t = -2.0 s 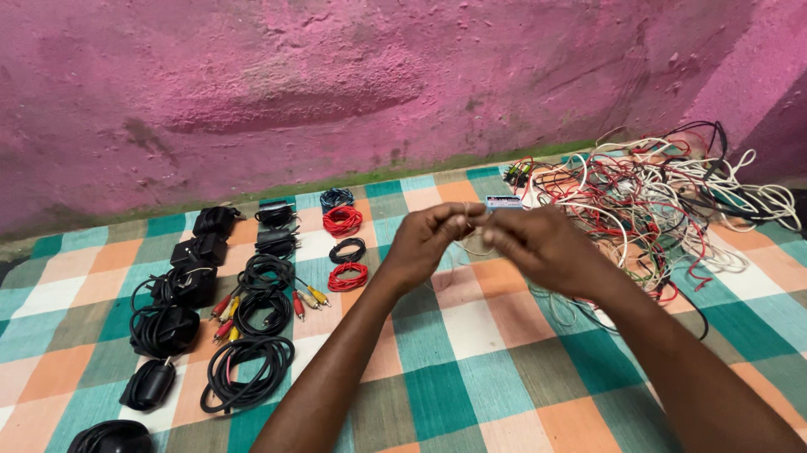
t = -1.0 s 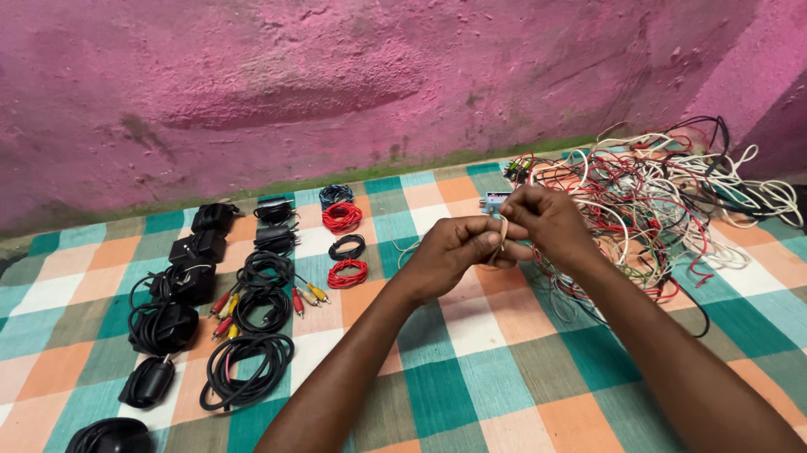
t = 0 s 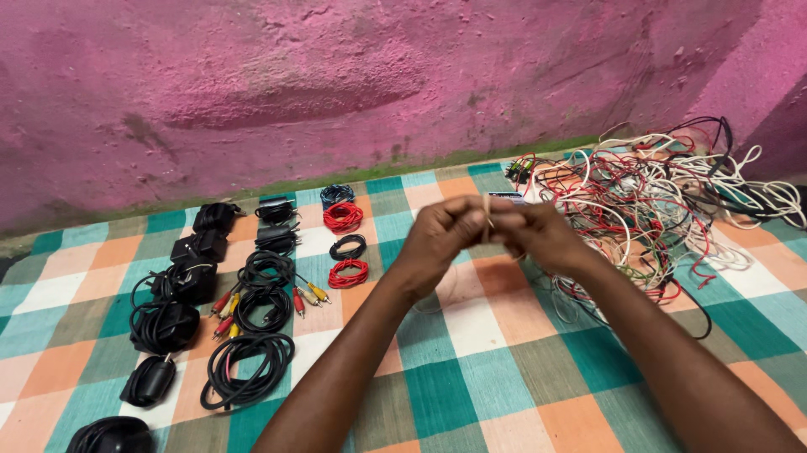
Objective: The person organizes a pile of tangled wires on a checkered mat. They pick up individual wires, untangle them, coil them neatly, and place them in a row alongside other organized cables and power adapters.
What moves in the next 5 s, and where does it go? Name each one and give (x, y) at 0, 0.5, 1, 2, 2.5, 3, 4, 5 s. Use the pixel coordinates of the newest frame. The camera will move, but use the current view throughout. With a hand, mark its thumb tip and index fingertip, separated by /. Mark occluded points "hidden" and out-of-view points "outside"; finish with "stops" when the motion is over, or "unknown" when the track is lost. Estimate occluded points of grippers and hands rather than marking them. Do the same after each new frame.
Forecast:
thin beige wire: (487, 220) (475, 219) (503, 235) (453, 208) (486, 231) (449, 202) (471, 220) (464, 235)
left hand: (481, 215)/(504, 210) (465, 220)/(476, 212) (496, 233)/(520, 233) (453, 203)/(468, 192) (481, 224)/(502, 229) (450, 194)/(466, 187) (460, 206)/(469, 236) (461, 219)/(464, 227)
right hand: (496, 220)/(482, 212) (503, 210)/(497, 220) (499, 220)/(489, 216) (465, 272)/(468, 280) (505, 210)/(496, 206) (470, 267)/(457, 264) (484, 224)/(474, 221) (474, 234)/(478, 230)

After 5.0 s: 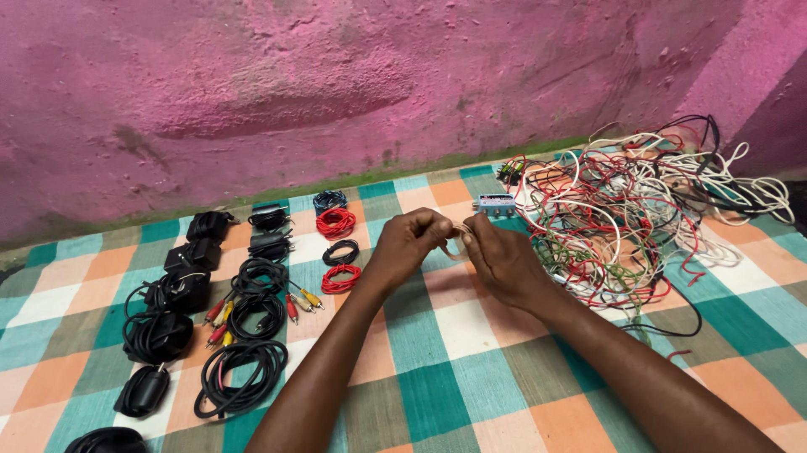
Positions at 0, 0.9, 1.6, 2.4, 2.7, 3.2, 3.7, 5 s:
thin beige wire: (455, 239) (468, 253) (460, 242) (459, 249) (454, 249) (476, 265) (480, 265) (471, 252)
left hand: (452, 223)/(456, 231) (462, 236)/(465, 224) (452, 232)/(451, 221) (450, 235)/(450, 225) (450, 238)/(451, 228) (468, 257)/(469, 247) (475, 268)/(474, 247) (460, 249)/(463, 238)
right hand: (465, 237)/(469, 234) (473, 233)/(462, 236) (464, 253)/(463, 215) (459, 256)/(458, 237) (457, 251)/(458, 243) (474, 227)/(476, 228) (479, 226)/(476, 225) (473, 230)/(471, 232)

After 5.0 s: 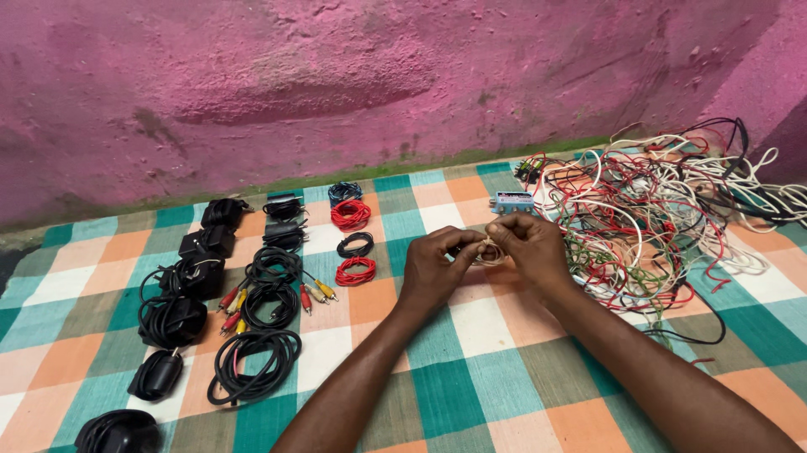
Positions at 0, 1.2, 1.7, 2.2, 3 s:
thin beige wire: (489, 250) (472, 243) (479, 252) (490, 261) (471, 249)
left hand: (480, 246)/(483, 236) (469, 237)/(463, 236) (476, 248)/(471, 242) (481, 257)/(482, 244) (469, 243)/(467, 243)
right hand: (492, 227)/(489, 230) (485, 249)/(481, 234) (489, 239)/(495, 236) (491, 232)/(486, 238) (480, 254)/(481, 241)

